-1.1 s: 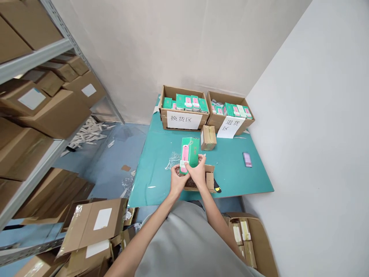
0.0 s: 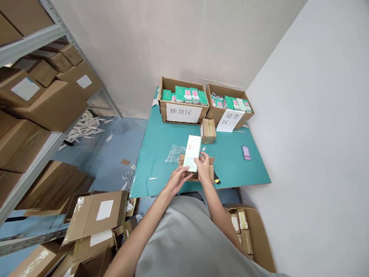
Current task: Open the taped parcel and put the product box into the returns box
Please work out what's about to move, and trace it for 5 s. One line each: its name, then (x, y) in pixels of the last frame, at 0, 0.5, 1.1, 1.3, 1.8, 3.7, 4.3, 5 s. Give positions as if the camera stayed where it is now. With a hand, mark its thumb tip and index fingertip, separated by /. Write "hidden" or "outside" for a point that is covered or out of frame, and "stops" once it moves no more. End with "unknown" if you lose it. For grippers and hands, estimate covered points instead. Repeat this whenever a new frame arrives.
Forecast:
green and pink product box: (193, 153) (185, 151) (190, 151) (188, 150) (191, 153) (180, 174) (188, 154) (185, 156)
left hand: (190, 166)/(187, 165) (188, 165)/(179, 162) (187, 164)/(184, 163) (188, 166)/(181, 161) (187, 166)/(181, 164) (174, 159)/(176, 163) (177, 167)/(175, 163) (191, 137)/(187, 132)
right hand: (194, 158)/(200, 153) (187, 157)/(195, 150) (192, 156)/(197, 150) (188, 155)/(197, 146) (193, 156)/(198, 148) (181, 186)/(183, 179) (200, 144)/(201, 143) (192, 160)/(182, 169)

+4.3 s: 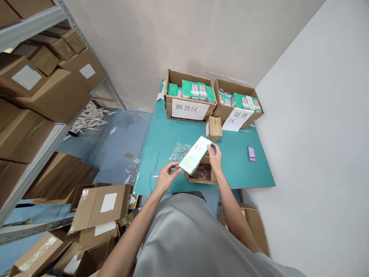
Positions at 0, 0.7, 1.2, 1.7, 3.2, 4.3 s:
green and pink product box: (195, 155) (191, 157) (207, 157) (223, 155) (232, 91) (231, 99)
small open cardboard parcel: (202, 172) (202, 172) (202, 172) (202, 172) (202, 172) (212, 162)
left hand: (183, 168)/(181, 164) (198, 138)/(194, 132) (214, 173)/(210, 164) (217, 172)/(213, 164) (229, 101)/(227, 96) (193, 159)/(181, 156)
right hand: (208, 145)/(208, 144) (198, 160)/(187, 170) unknown

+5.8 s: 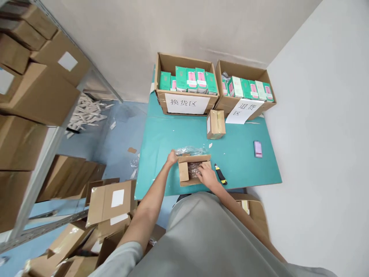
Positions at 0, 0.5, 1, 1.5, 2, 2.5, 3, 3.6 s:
clear plastic wrap with cardboard scrap: (189, 152) (174, 137) (204, 156) (198, 168) (196, 170) (197, 169) (195, 171) (196, 166)
left hand: (183, 153)/(179, 152) (175, 148)/(171, 149) (201, 167)/(198, 169) (185, 170)/(186, 171) (193, 171)/(193, 167) (192, 176)/(189, 164) (192, 182)/(185, 168) (185, 171)/(185, 154)
right hand: (198, 173)/(196, 170) (202, 176)/(200, 177) (213, 170)/(209, 168) (211, 169)/(211, 158) (202, 169)/(199, 171) (207, 169)/(204, 166) (204, 181)/(203, 169) (206, 170)/(209, 153)

